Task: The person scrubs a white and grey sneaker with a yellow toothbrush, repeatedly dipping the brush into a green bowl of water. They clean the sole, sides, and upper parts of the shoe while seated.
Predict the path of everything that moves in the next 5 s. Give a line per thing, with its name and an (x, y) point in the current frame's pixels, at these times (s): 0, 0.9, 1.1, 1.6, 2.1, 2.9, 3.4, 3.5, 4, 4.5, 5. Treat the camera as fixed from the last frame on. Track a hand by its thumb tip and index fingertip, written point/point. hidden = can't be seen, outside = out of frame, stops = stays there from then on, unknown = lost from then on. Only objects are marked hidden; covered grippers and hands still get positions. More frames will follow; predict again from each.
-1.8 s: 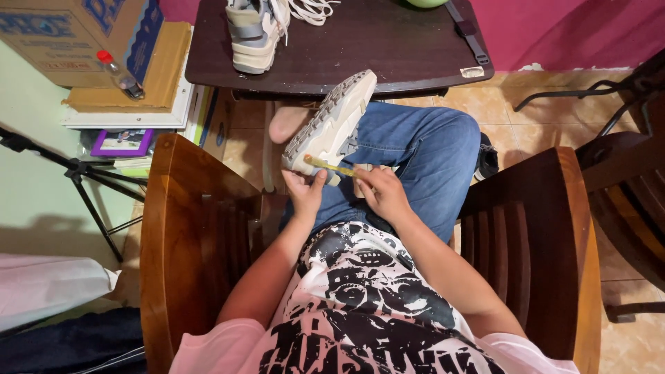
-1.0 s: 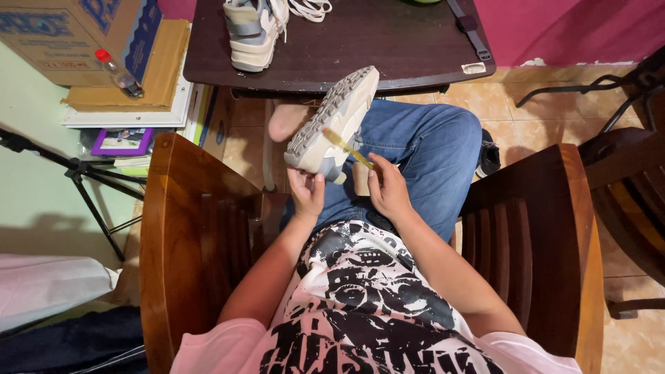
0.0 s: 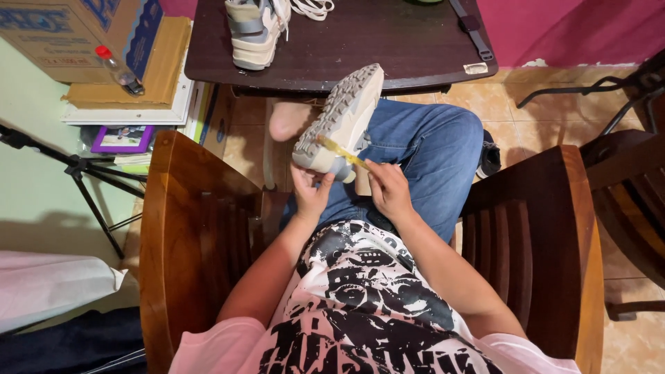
white and grey unlaced sneaker: (338, 122) (336, 120) (337, 119) (337, 118) (337, 119) (336, 117) (336, 105) (336, 103) (358, 81) (359, 76) (361, 75)
yellow toothbrush: (347, 155) (332, 166) (331, 166) (326, 177) (330, 169) (338, 165) (365, 144) (371, 141) (365, 96) (376, 85) (378, 84)
left hand: (334, 172)/(300, 151) (329, 169)/(298, 151) (329, 169)/(299, 151) (325, 170)/(300, 157) (330, 170)/(296, 151) (326, 166)/(291, 148) (322, 144)/(291, 133) (327, 137)/(294, 123) (347, 113)/(305, 84) (352, 109)/(305, 85) (358, 107)/(308, 84)
right hand: (370, 173)/(365, 162) (362, 179)/(354, 170) (362, 180)/(354, 171) (356, 185)/(348, 178) (361, 183)/(353, 173) (365, 179)/(359, 168) (384, 168)/(382, 155) (389, 167)/(388, 154) (392, 112)/(392, 104) (403, 103)/(404, 93) (405, 99)/(408, 89)

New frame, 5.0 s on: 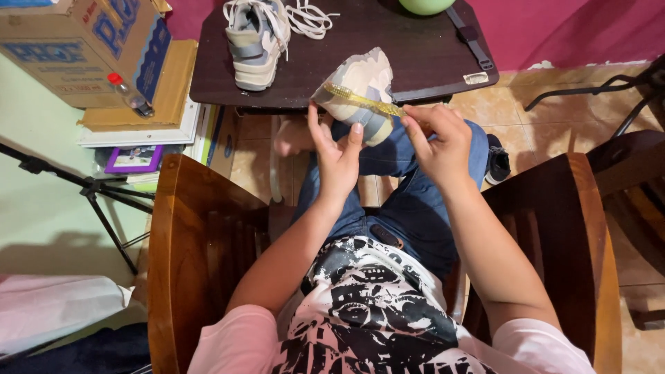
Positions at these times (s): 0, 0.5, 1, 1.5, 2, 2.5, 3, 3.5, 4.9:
white and grey unlaced sneaker: (357, 95) (355, 95) (350, 96) (347, 100) (344, 103) (342, 112) (342, 118) (351, 125) (329, 123)
yellow toothbrush: (374, 104) (380, 121) (388, 131) (379, 135) (377, 143) (381, 145) (377, 154) (368, 158) (374, 163)
left hand: (356, 126)/(307, 105) (355, 129)/(307, 108) (348, 132)/(301, 114) (342, 139)/(298, 124) (340, 147)/(299, 132) (338, 161)/(301, 148) (347, 179)/(321, 163) (351, 186)/(310, 163) (320, 171)/(316, 173)
right hand: (402, 118)/(403, 108) (406, 133)/(405, 126) (412, 142)/(412, 135) (405, 148)/(404, 140) (399, 155)/(399, 146) (399, 157)/(398, 150) (395, 169)/(395, 163) (384, 179)/(383, 174) (376, 190)/(383, 193)

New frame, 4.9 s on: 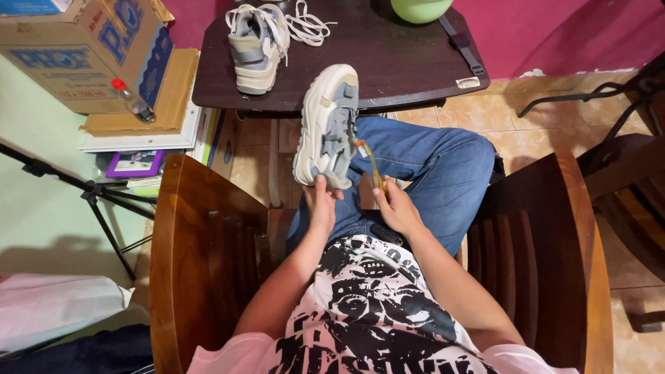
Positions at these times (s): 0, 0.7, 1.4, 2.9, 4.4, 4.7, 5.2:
white and grey unlaced sneaker: (328, 126) (317, 124) (320, 127) (313, 134) (340, 149) (338, 147) (339, 141)
yellow toothbrush: (372, 164) (367, 172) (365, 171) (367, 169) (364, 165) (362, 164) (381, 149)
left hand: (320, 173)/(316, 174) (297, 172)/(320, 167) (340, 174)/(306, 164) (305, 159)/(300, 151) (337, 177)/(325, 170) (331, 172)/(324, 168) (332, 165)/(326, 160)
right hand: (375, 190)/(381, 194) (368, 197)/(377, 196) (368, 197)/(378, 195) (368, 197)/(379, 195) (373, 190)/(373, 193) (372, 189)/(368, 189) (392, 180)/(390, 174)

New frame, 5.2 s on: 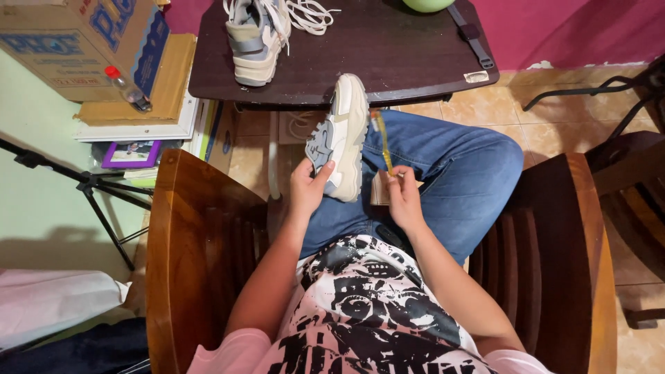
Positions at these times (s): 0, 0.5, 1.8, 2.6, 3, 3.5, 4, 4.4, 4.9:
white and grey unlaced sneaker: (341, 138) (345, 121) (335, 74) (336, 72) (324, 95) (330, 121) (335, 137) (390, 108) (353, 119)
yellow toothbrush: (384, 145) (436, 34) outside outside (414, 46) (411, 116) (387, 126) (462, 30) (415, 91)
left hand: (333, 163)/(328, 157) (336, 140)/(328, 136) (317, 91)/(320, 86) (324, 98)/(319, 94) (314, 126)/(311, 119) (319, 154)/(314, 152) (328, 171)/(317, 175) (361, 152)/(349, 150) (334, 144)/(320, 150)
right hand: (394, 178)/(392, 172) (441, 67)/(441, 55) outside (460, 15)/(456, 7) (419, 90)/(414, 81) (413, 153)/(410, 150) (396, 162)/(390, 151) (449, 78)/(442, 78) (430, 118)/(420, 114)

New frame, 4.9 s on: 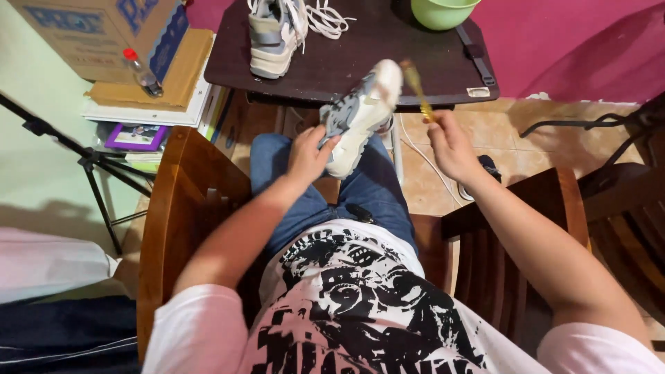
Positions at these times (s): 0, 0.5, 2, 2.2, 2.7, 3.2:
white and grey unlaced sneaker: (361, 117) (340, 140) (398, 107) (346, 129) (321, 142) (324, 143)
yellow toothbrush: (421, 97) (378, 108) (489, 76) (432, 109) (401, 124) (411, 126)
left hand: (340, 139)/(326, 144) (330, 166)/(322, 171) (354, 123)/(338, 126) (308, 138)/(295, 141) (288, 144)/(277, 149) (280, 150)/(258, 160)
right hand: (433, 123)/(424, 119) (391, 133)/(385, 127) (501, 112)/(490, 120) (457, 133)/(447, 132) (421, 143)/(416, 145) (431, 142)/(431, 144)

